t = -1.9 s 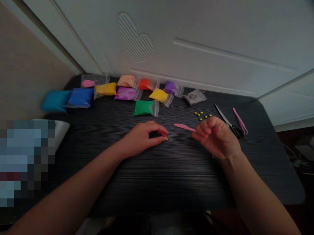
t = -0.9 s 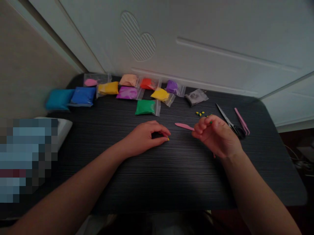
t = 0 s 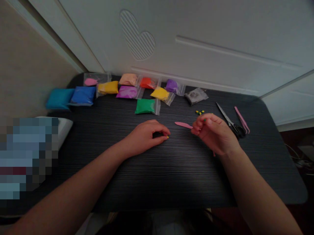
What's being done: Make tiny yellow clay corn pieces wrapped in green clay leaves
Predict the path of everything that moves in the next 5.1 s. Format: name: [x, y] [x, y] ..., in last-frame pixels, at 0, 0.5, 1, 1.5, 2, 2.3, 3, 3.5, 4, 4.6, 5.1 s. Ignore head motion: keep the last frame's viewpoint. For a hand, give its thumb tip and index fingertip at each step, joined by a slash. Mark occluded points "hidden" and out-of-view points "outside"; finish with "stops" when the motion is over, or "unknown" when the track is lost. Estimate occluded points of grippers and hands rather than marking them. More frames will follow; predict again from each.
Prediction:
left hand: [168, 138]/[171, 135] [167, 136]/[170, 134] [168, 136]/[169, 133] [161, 123]/[162, 123] [157, 118]/[160, 117] [157, 118]/[160, 117] [158, 119]/[160, 117] [158, 119]/[160, 117] [155, 116]/[158, 115] stops
right hand: [206, 121]/[202, 119] [205, 119]/[201, 120] [202, 122]/[199, 121] [200, 125]/[197, 127] [179, 137]/[176, 135] [179, 139]/[176, 133] [182, 143]/[177, 136] [180, 146]/[175, 138] [182, 146]/[176, 138] [181, 146]/[175, 138] [181, 149]/[174, 140]

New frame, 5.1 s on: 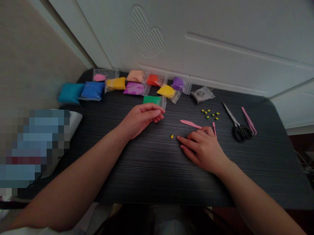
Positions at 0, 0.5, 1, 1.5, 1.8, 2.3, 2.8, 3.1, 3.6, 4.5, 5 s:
small green clay leaf strip: [177, 138] [179, 136] [181, 135] [182, 134] hidden hidden hidden hidden [177, 138] hidden hidden

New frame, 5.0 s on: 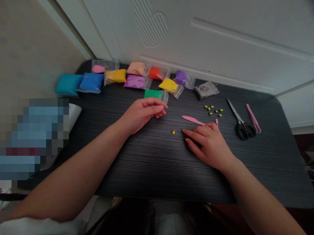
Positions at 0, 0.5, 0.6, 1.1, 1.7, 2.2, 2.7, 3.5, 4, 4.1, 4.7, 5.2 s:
right hand: [189, 141]/[183, 133] [186, 142]/[181, 133] [187, 142]/[181, 133] [187, 142]/[182, 133] [194, 134]/[190, 129] [196, 131]/[193, 129] unknown

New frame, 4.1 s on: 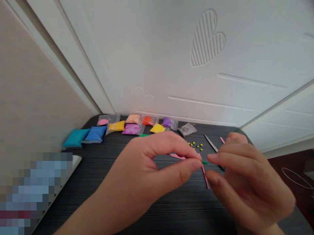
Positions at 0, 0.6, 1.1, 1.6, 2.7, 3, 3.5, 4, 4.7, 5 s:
small green clay leaf strip: [205, 162] [207, 162] [205, 159] [184, 164] [169, 171] [169, 172] [169, 171] [167, 173] stops
left hand: [196, 164]/[203, 163] [195, 166]/[205, 162] [193, 162]/[203, 161] [167, 159]/[170, 154] [164, 173]/[168, 172] [164, 173]/[168, 172] [161, 169]/[164, 168] stops
right hand: [207, 173]/[211, 160] [207, 167]/[208, 159] [207, 166]/[208, 157] [187, 169]/[185, 167] [173, 177]/[170, 171] [174, 177]/[171, 172] [172, 173]/[172, 174] [170, 174]/[170, 176] stops

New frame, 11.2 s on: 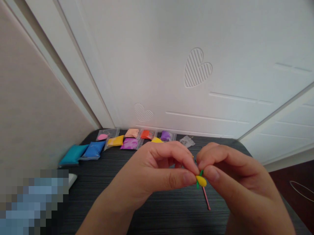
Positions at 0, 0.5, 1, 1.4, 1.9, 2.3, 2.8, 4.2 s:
small yellow clay teardrop: [201, 181] [190, 158] [197, 157] [202, 153] [195, 150] [195, 148] stops
small green clay leaf strip: [200, 176] [192, 155] [193, 157] [198, 153] [193, 152] [193, 150] stops
left hand: [201, 177]/[201, 178] [188, 156]/[189, 158] [192, 154]/[196, 151] [192, 159]/[197, 151] [190, 153]/[194, 150] [189, 151]/[194, 150] [190, 153]/[193, 149] [194, 156]/[195, 148]
right hand: [203, 169]/[202, 176] [210, 165]/[213, 148] [202, 167]/[198, 152] [201, 159]/[200, 149] [201, 166]/[206, 141] [202, 161]/[202, 151] [202, 159]/[202, 151] [201, 156]/[203, 150]

